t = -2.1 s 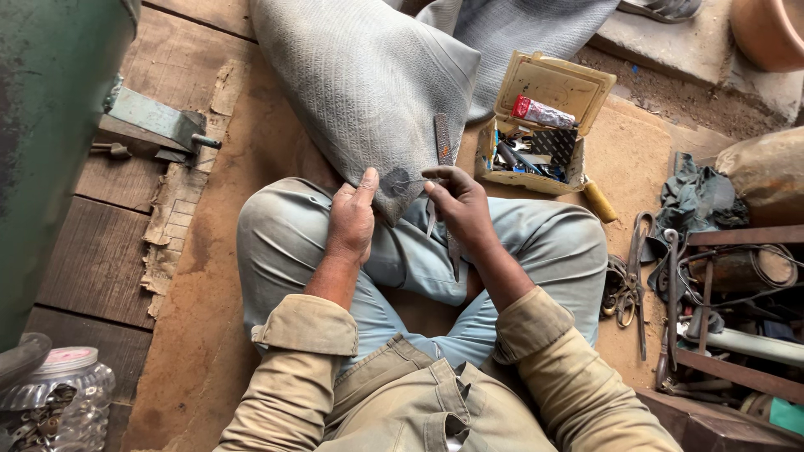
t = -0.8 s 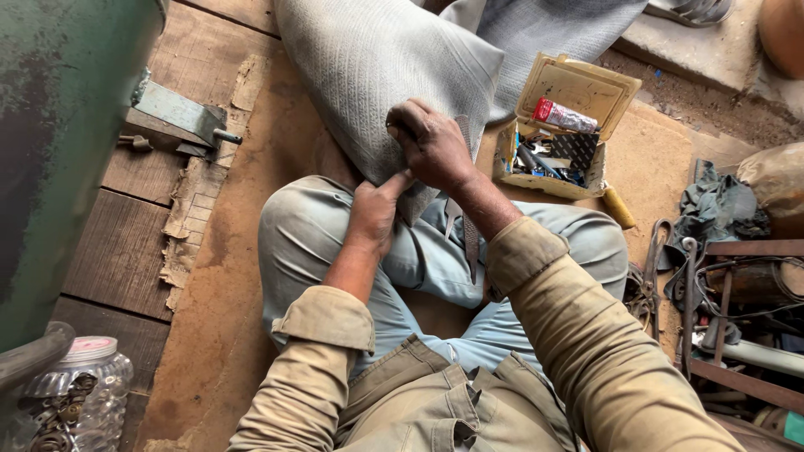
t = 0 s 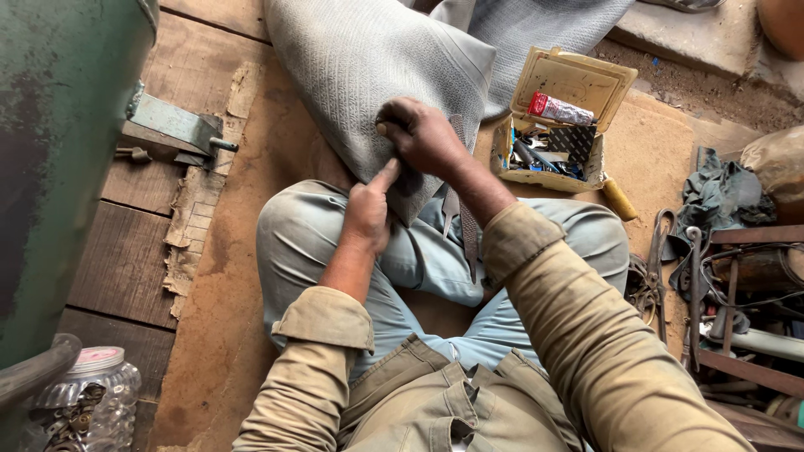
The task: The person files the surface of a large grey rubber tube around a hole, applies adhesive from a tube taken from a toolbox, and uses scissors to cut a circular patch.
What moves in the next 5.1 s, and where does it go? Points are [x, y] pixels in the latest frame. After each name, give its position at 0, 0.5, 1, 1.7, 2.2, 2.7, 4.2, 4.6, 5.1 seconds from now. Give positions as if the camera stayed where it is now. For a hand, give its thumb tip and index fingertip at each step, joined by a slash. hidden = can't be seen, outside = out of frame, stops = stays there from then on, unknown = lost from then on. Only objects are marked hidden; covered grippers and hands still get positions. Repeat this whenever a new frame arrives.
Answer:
sewing needle with dark thread: hidden hidden [561, 20] [459, 159] [422, 208] [406, 190] [401, 174] stops
left hand: [390, 161]/[404, 163] [387, 155]/[391, 152] [408, 164]/[403, 158] [394, 155]/[393, 148] [385, 153]/[388, 152] [383, 153]/[389, 155] [381, 154]/[388, 163] stops
right hand: [379, 128]/[381, 119] [494, 75]/[491, 60] outside outside [426, 197]/[426, 196] [415, 199]/[418, 198] [403, 164]/[403, 166] stops

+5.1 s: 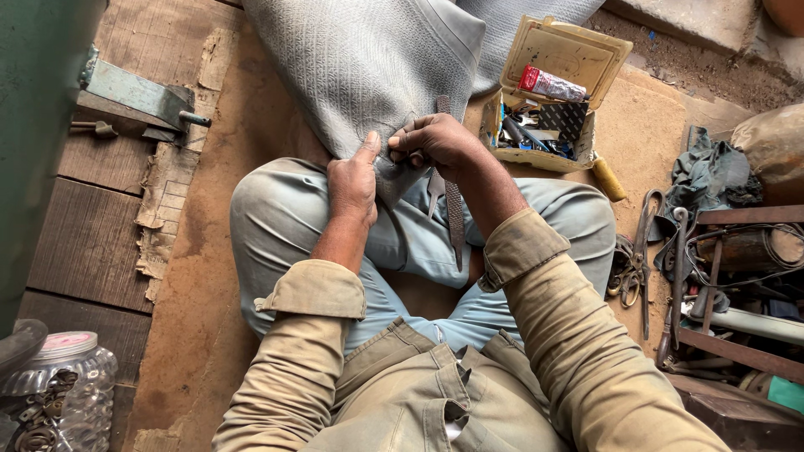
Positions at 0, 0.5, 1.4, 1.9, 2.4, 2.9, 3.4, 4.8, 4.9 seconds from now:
sewing needle with dark thread: [392, 154] [392, 152] [390, 153] [391, 156] [393, 156] [395, 151] [388, 171] hidden hidden
right hand: [392, 141]/[394, 145] [393, 138]/[394, 142] [391, 141]/[392, 145] [391, 146]/[393, 150] [390, 146]/[396, 149] [404, 141]/[407, 138] [389, 175]/[402, 181] [567, 104]/[547, 124] [682, 103]/[647, 127]

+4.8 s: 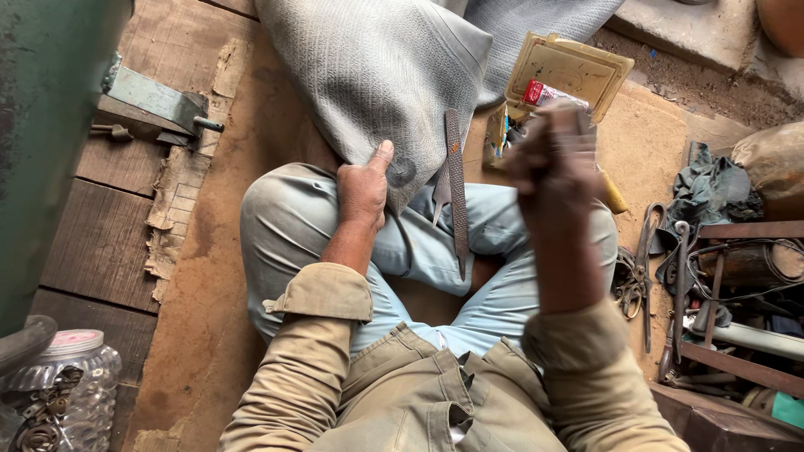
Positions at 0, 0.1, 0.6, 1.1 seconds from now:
left hand: [388, 143]/[390, 149] [387, 143]/[389, 150] [388, 144]/[391, 148] [359, 133]/[374, 136]
right hand: [568, 116]/[550, 134] [674, 114]/[642, 136] [561, 142]/[552, 139] [402, 166]/[406, 151]

